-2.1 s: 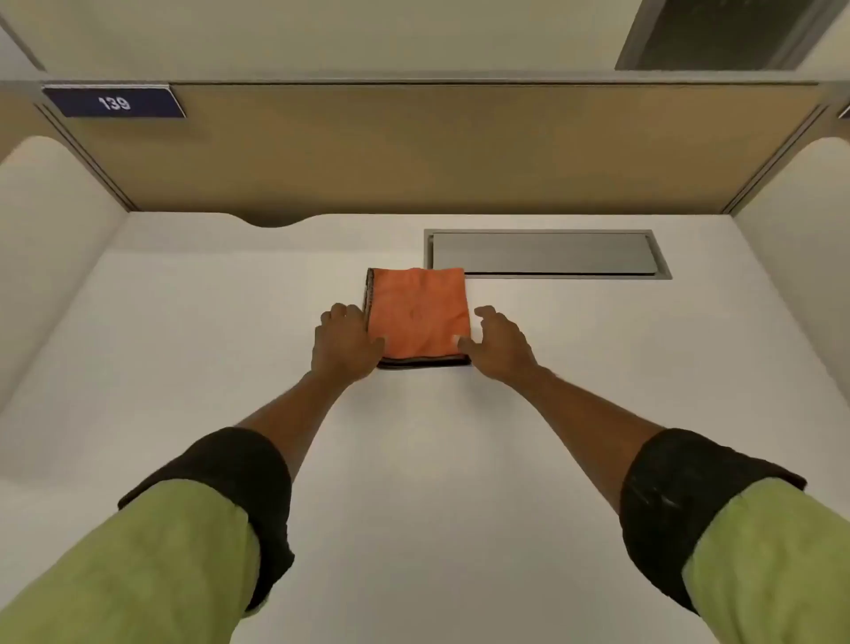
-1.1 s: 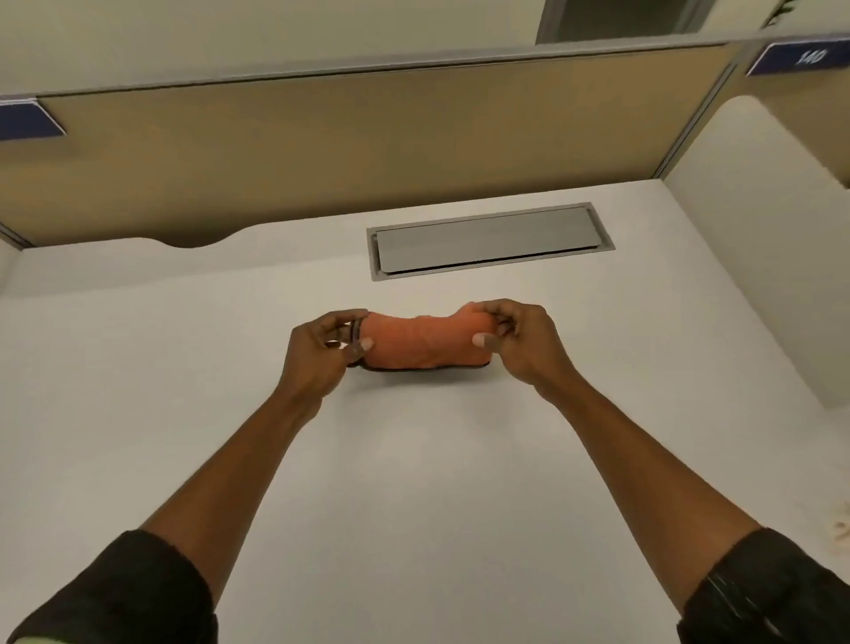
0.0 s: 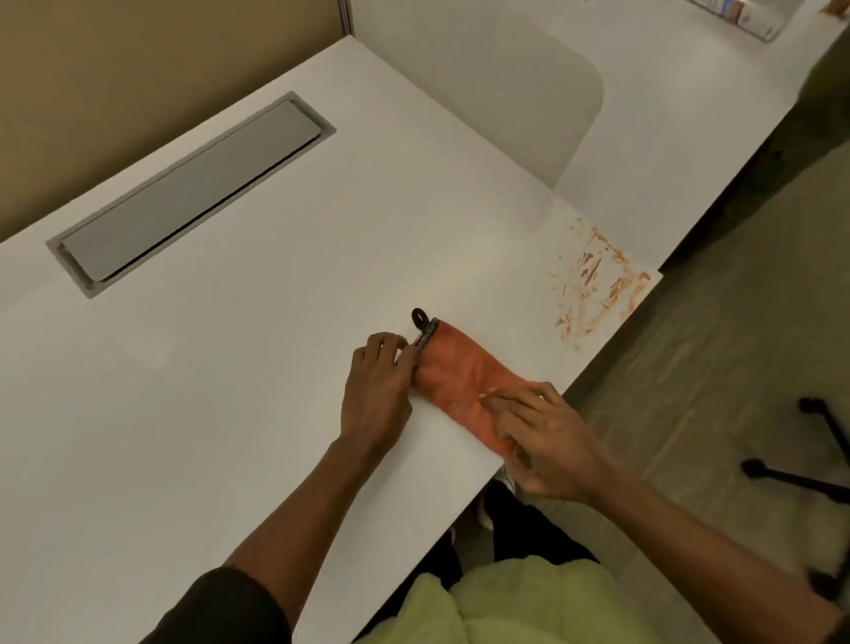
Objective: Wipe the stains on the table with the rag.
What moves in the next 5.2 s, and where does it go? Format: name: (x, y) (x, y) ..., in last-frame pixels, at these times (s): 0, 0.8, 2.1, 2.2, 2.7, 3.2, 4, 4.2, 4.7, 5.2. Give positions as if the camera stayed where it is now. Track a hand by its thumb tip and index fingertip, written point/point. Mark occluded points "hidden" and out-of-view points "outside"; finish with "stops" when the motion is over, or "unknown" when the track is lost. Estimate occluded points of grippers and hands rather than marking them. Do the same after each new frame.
orange rag with dark trim: (467, 382) (519, 339) (543, 371) (556, 322) (554, 343) (562, 357) (550, 279) (566, 359) (569, 320) (561, 276)
left hand: (374, 396)/(403, 367) (454, 407)/(429, 378) (458, 420)/(435, 390) (459, 419)/(436, 389) (457, 421)/(434, 391) (456, 421)/(434, 391) (458, 420)/(435, 391) (479, 402)/(439, 387) (510, 380)/(470, 357) (504, 381)/(470, 357)
right hand: (503, 452)/(500, 431) (500, 357)/(489, 311) (537, 409)/(514, 354) (543, 340)/(528, 283) (547, 362)/(526, 308) (554, 383)/(536, 324) (532, 306)/(531, 246) (545, 380)/(542, 326) (552, 338)/(547, 285) (540, 293)/(540, 242)

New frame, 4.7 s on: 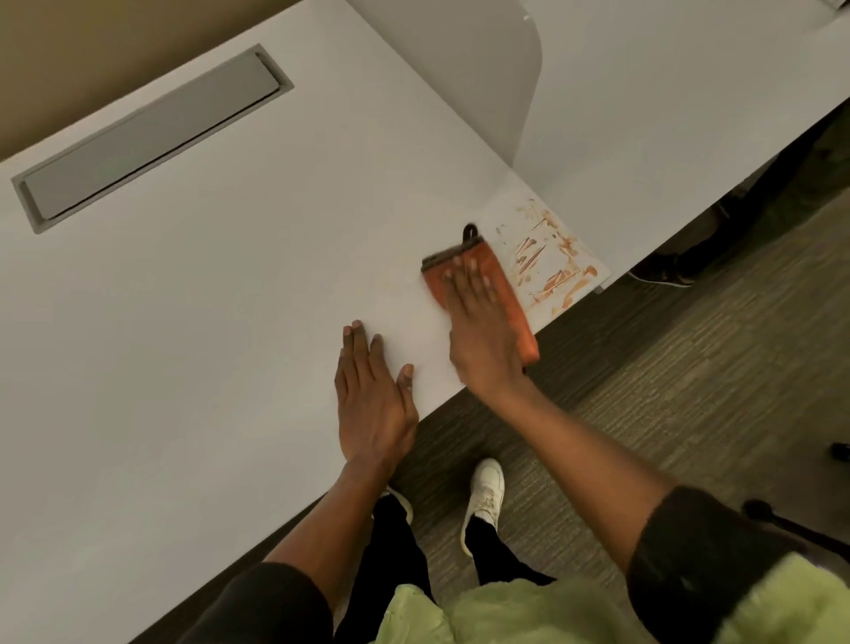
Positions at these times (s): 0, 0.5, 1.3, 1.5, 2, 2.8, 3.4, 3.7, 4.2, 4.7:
orange rag with dark trim: (481, 308) (486, 260) (466, 350) (482, 294) (469, 342) (509, 231) (511, 245) (501, 261) (517, 203) (521, 238)
right hand: (464, 326)/(456, 266) (463, 277)/(464, 219) (447, 372)/(433, 317) (463, 309)/(455, 245) (454, 368)/(433, 305) (485, 245)/(493, 186) (481, 249)/(505, 200) (471, 261)/(498, 214) (478, 211)/(516, 161) (486, 248)/(518, 194)

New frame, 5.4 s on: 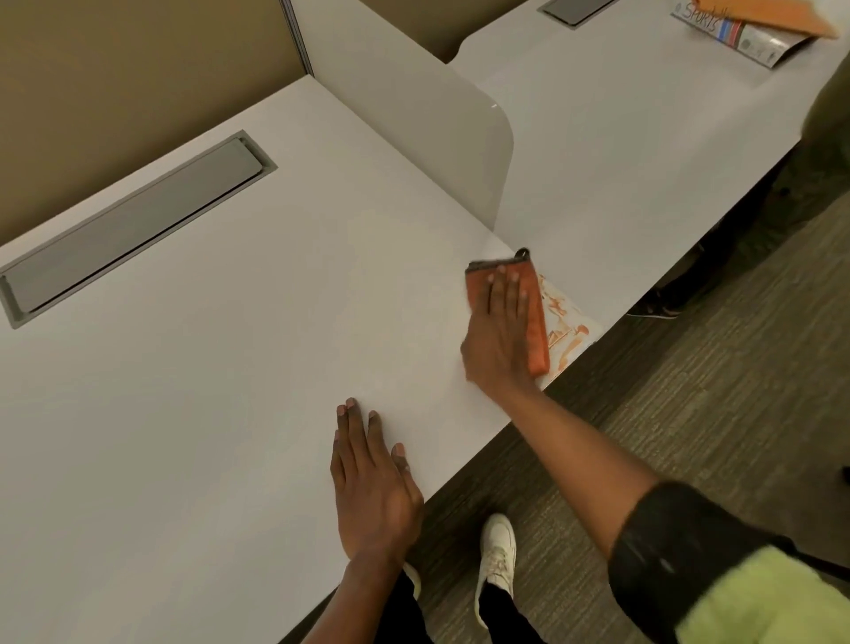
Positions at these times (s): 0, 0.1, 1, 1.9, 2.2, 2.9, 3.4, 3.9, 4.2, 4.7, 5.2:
orange rag with dark trim: (507, 320) (512, 293) (507, 383) (541, 309) (535, 370) (554, 381) (542, 317) (560, 308) (563, 362) (578, 334) (582, 319)
left hand: (393, 447)/(368, 416) (392, 446)/(367, 414) (393, 445)/(367, 413) (440, 411)/(408, 386) stops
right hand: (477, 331)/(496, 277) (481, 303)/(503, 252) (487, 402)/(477, 339) (521, 320)/(520, 269) (512, 376)/(514, 319) (523, 390)/(533, 337) (517, 323)/(522, 278) (543, 318)/(540, 265) (542, 371)/(540, 316) (561, 346)/(554, 291) (563, 342)/(556, 280)

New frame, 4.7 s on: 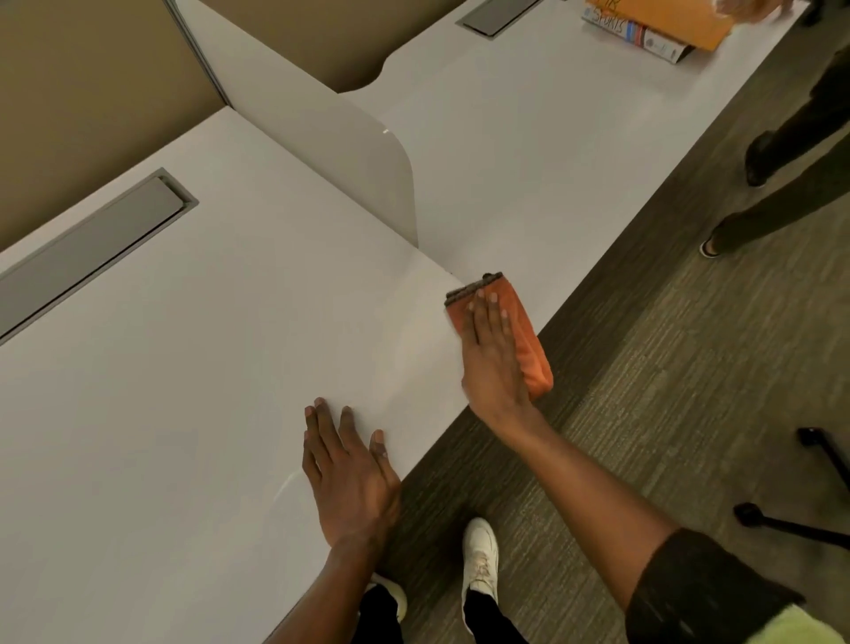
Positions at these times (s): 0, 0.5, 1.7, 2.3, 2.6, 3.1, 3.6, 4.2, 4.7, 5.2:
orange rag with dark trim: (499, 340) (504, 325) (489, 323) (491, 331) (465, 345) (461, 308) (478, 340) (495, 365) (480, 399) (487, 374)
right hand: (484, 354)/(473, 301) (489, 349)/(475, 290) (481, 333)/(451, 301) (483, 351)/(455, 309) (461, 370)/(431, 322) (447, 317)/(428, 269) (466, 353)/(446, 305) (485, 386)/(461, 329) (463, 430)/(444, 364) (471, 404)/(451, 343)

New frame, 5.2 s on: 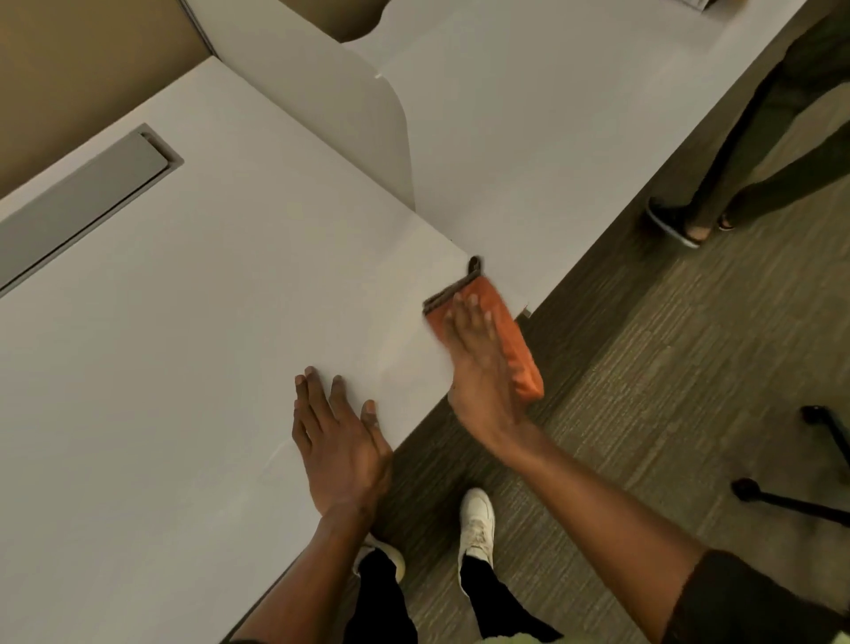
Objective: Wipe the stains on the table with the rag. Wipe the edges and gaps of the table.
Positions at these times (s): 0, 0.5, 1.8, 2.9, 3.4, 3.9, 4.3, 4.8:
orange rag with dark trim: (483, 344) (479, 275) (482, 287) (466, 419) (471, 385) (499, 352) (476, 383) (468, 396)
left hand: (362, 404)/(329, 380) (362, 403)/(332, 381) (361, 402)/(332, 382) (377, 388)/(344, 365) (419, 359)/(403, 331) stops
right hand: (466, 375)/(447, 311) (461, 288)/(445, 235) (475, 318)/(437, 270) (473, 432)/(506, 400) (477, 361)/(504, 348) (507, 346)/(531, 323) (487, 376)/(513, 348) (477, 381)/(503, 351)

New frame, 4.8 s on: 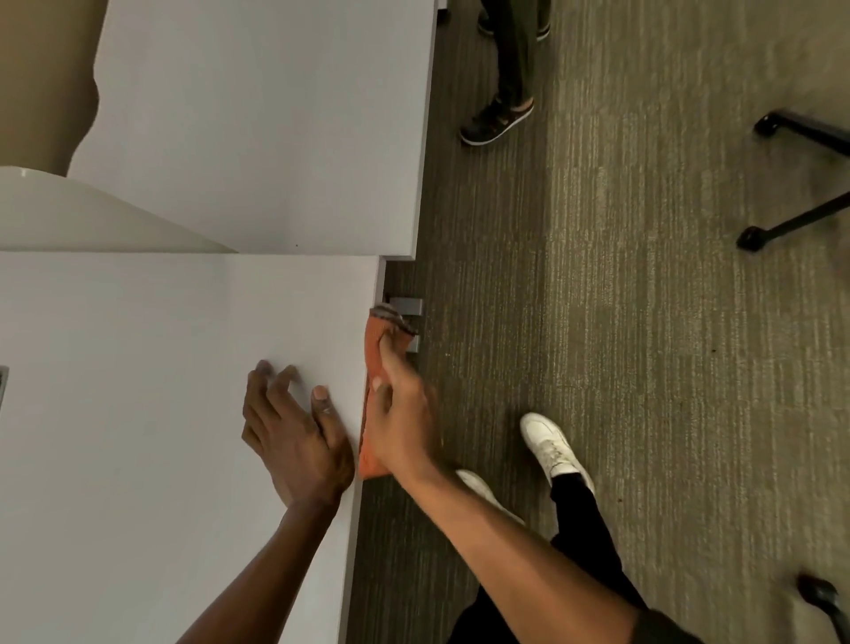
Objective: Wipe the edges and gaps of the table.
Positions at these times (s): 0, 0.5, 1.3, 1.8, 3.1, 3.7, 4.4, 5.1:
orange rag with dark trim: (381, 392) (391, 365) (473, 330) (458, 267) (382, 245) (360, 240) (414, 242) (424, 268)
left hand: (318, 391)/(291, 375) (317, 392)/(293, 374) (320, 368)/(290, 372) (304, 302)/(267, 331) (316, 297)/(276, 330) (313, 297)/(276, 329) (311, 304)/(280, 325) (294, 426)/(266, 456)
right hand: (379, 372)/(385, 324) (385, 352)/(378, 323) (481, 296)/(461, 290) (439, 255)/(429, 235) (368, 238)/(337, 243) (342, 245)/(306, 248) (411, 264)/(346, 238) (418, 309)/(374, 257)

